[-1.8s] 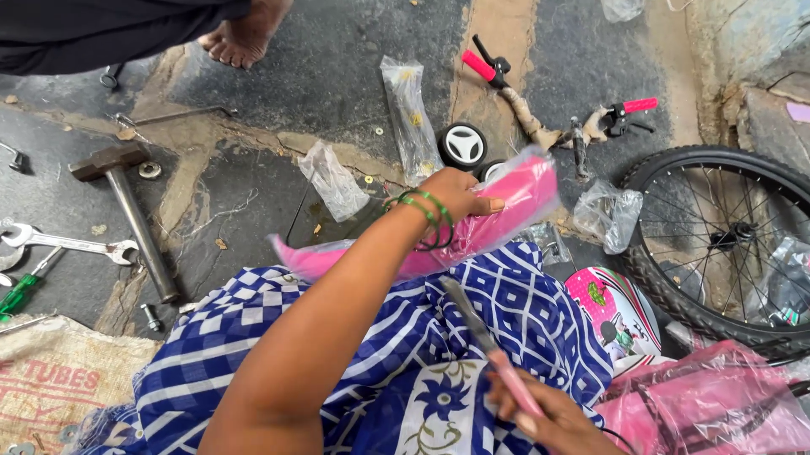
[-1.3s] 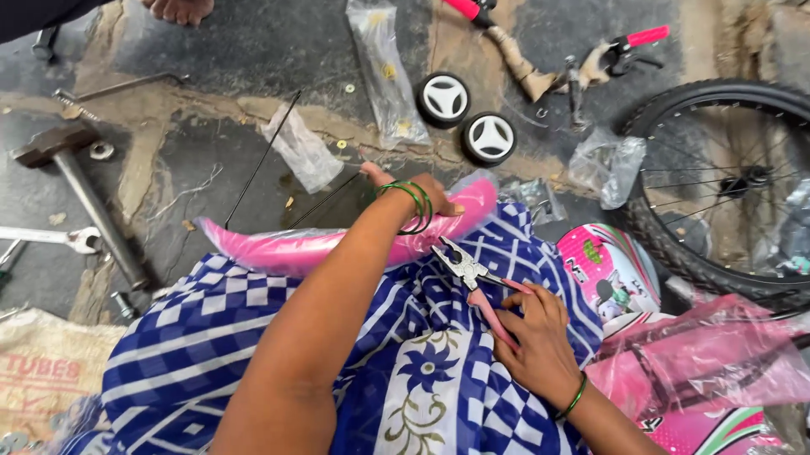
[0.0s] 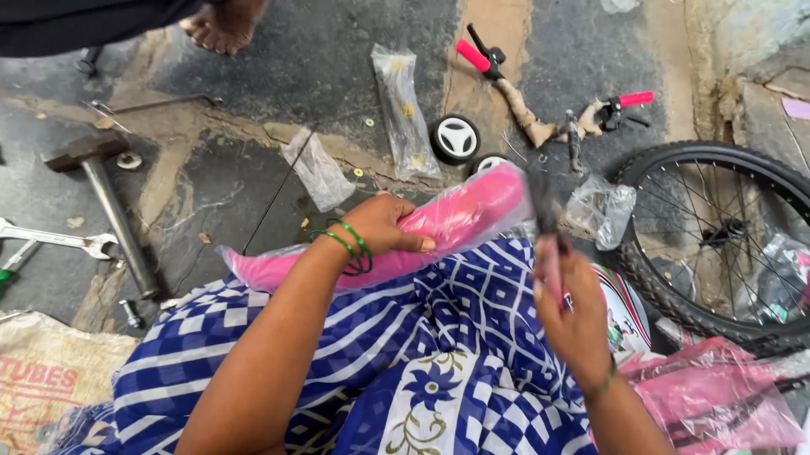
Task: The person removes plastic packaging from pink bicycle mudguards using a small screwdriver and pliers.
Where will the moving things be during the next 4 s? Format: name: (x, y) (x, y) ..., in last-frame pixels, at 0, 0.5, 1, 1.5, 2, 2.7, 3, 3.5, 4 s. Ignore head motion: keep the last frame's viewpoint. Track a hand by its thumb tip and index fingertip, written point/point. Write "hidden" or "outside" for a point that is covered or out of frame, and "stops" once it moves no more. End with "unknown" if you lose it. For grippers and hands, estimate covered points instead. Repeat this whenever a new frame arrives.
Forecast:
pink mudguard in plastic wrap: (386, 253) (401, 253) (399, 254) (397, 255) (398, 255) (397, 252) (397, 252) (398, 247) (399, 240)
pink-handled pliers: (548, 234) (591, 163) (578, 161) (575, 176) (485, 221) (494, 287) (487, 285) (482, 274) (473, 265)
left hand: (430, 249)/(416, 234) (441, 267)/(426, 238) (450, 260)/(423, 230) (453, 258)/(423, 230) (455, 256)/(424, 228) (449, 249)/(428, 226) (443, 246)/(424, 231) (441, 215)/(405, 230) (437, 205)/(400, 223)
right hand: (535, 283)/(538, 258) (537, 218)/(553, 218) (530, 213)/(541, 216) (540, 227)/(552, 217) (478, 276)/(477, 258) (494, 346)/(496, 316) (489, 336)/(496, 304) (482, 324)/(487, 293) (475, 307)/(491, 272)

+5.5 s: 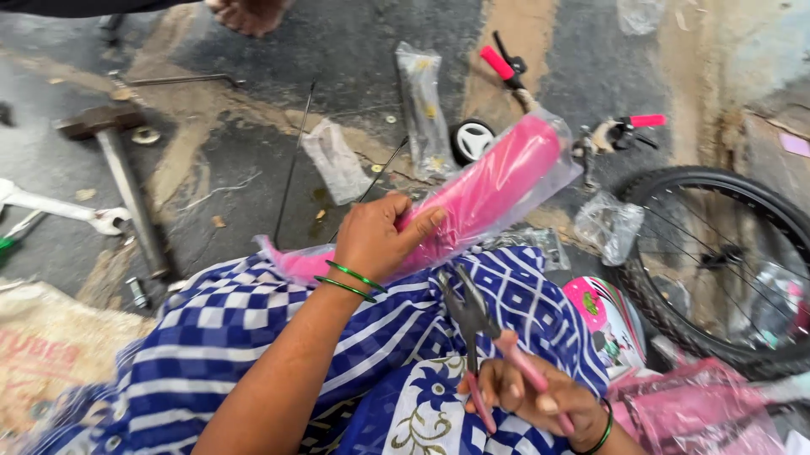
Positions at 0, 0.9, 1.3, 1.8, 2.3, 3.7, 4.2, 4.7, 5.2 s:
pink mudguard in plastic wrap: (437, 225) (428, 238) (437, 257) (443, 237) (435, 231) (404, 234) stops
pink-handled pliers: (487, 341) (466, 344) (468, 353) (459, 340) (451, 331) (487, 304) (476, 301) (497, 290) (487, 280)
left hand: (440, 215)/(394, 232) (419, 242)/(382, 252) (437, 249)/(407, 248) (500, 243)/(473, 204) (489, 210)/(467, 186) (420, 237)/(415, 218) (427, 237)/(418, 233) (426, 231)/(419, 228) (441, 224)/(418, 213)
right hand: (546, 401)/(520, 394) (520, 398)/(436, 369) (500, 412)/(450, 392) (475, 403)/(445, 371) (463, 404)/(441, 364) (529, 364)/(501, 346) (483, 348)/(482, 325) (490, 334)/(493, 310) (493, 327)/(498, 299)

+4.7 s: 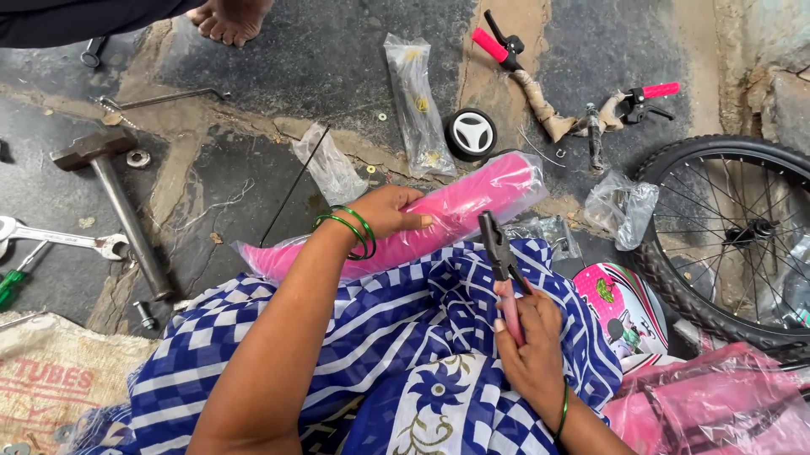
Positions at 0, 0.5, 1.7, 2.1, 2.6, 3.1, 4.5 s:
pink mudguard in plastic wrap: (402, 234) (406, 229) (401, 235) (393, 233) (395, 233) (400, 230) (392, 213)
pink-handled pliers: (505, 278) (492, 269) (484, 264) (508, 280) (493, 266) (489, 265) (478, 236)
left hand: (430, 222)/(423, 219) (444, 214)/(420, 204) (448, 219)/(423, 206) (444, 218)/(428, 203) (445, 217)/(428, 203) (442, 210)/(422, 203) (429, 179)/(404, 186)
right hand: (500, 323)/(501, 299) (502, 316)/(506, 288) (481, 321)/(487, 300) (504, 344)/(506, 312) (490, 326)/(495, 295) (489, 335)/(485, 283) (479, 298)/(475, 274)

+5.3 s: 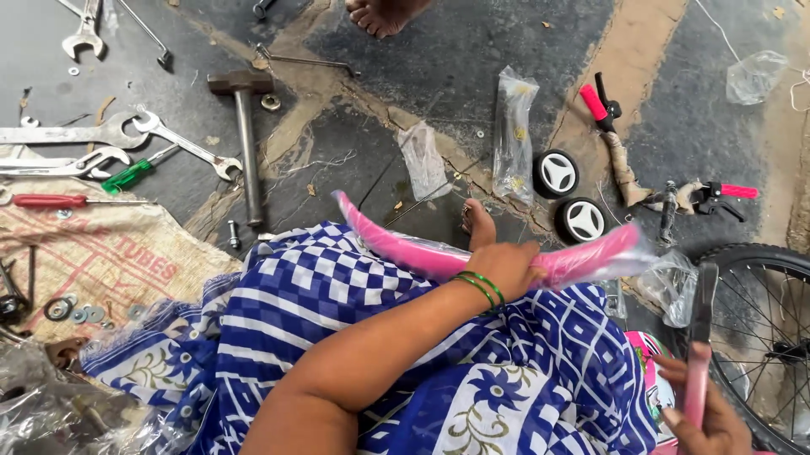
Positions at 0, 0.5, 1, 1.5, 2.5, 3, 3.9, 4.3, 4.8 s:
pink mudguard in plastic wrap: (475, 265) (425, 258) (439, 268) (436, 256) (450, 259) (459, 267) (530, 295) (488, 255) (500, 268)
pink-handled pliers: (699, 344) (448, 236) (330, 225) (211, 175) stops
green-handled screwdriver: (139, 168) (139, 168) (139, 168) (142, 177) (329, 218) (580, 380) (579, 426) (520, 399) (474, 373)
left hand: (538, 270)/(527, 259) (472, 276)/(474, 251) (286, 178)/(294, 176) (126, 172)/(121, 167) (286, 262)/(313, 240) (396, 206)/(406, 203) (495, 338)/(478, 326) (469, 321)/(452, 299) (469, 325)/(448, 307)
right hand: (666, 407)/(672, 368) (460, 277)/(445, 266) (311, 256)/(309, 219) (456, 288)/(442, 264) (489, 330)/(479, 293) (613, 354)/(583, 344) outside/(587, 412) (541, 421)/(540, 389) (502, 390)/(499, 365)

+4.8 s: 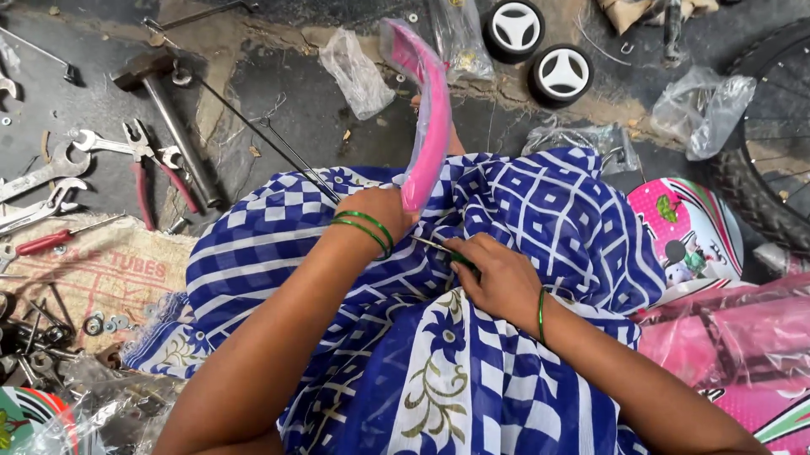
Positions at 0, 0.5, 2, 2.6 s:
pink mudguard in plastic wrap: (430, 139) (438, 140) (411, 127) (416, 134)
green-handled screwdriver: (453, 255) (442, 256) (433, 225) (427, 228)
right hand: (455, 268)/(445, 244) (447, 269)/(436, 242) (459, 244)/(449, 217) (463, 242)/(447, 218)

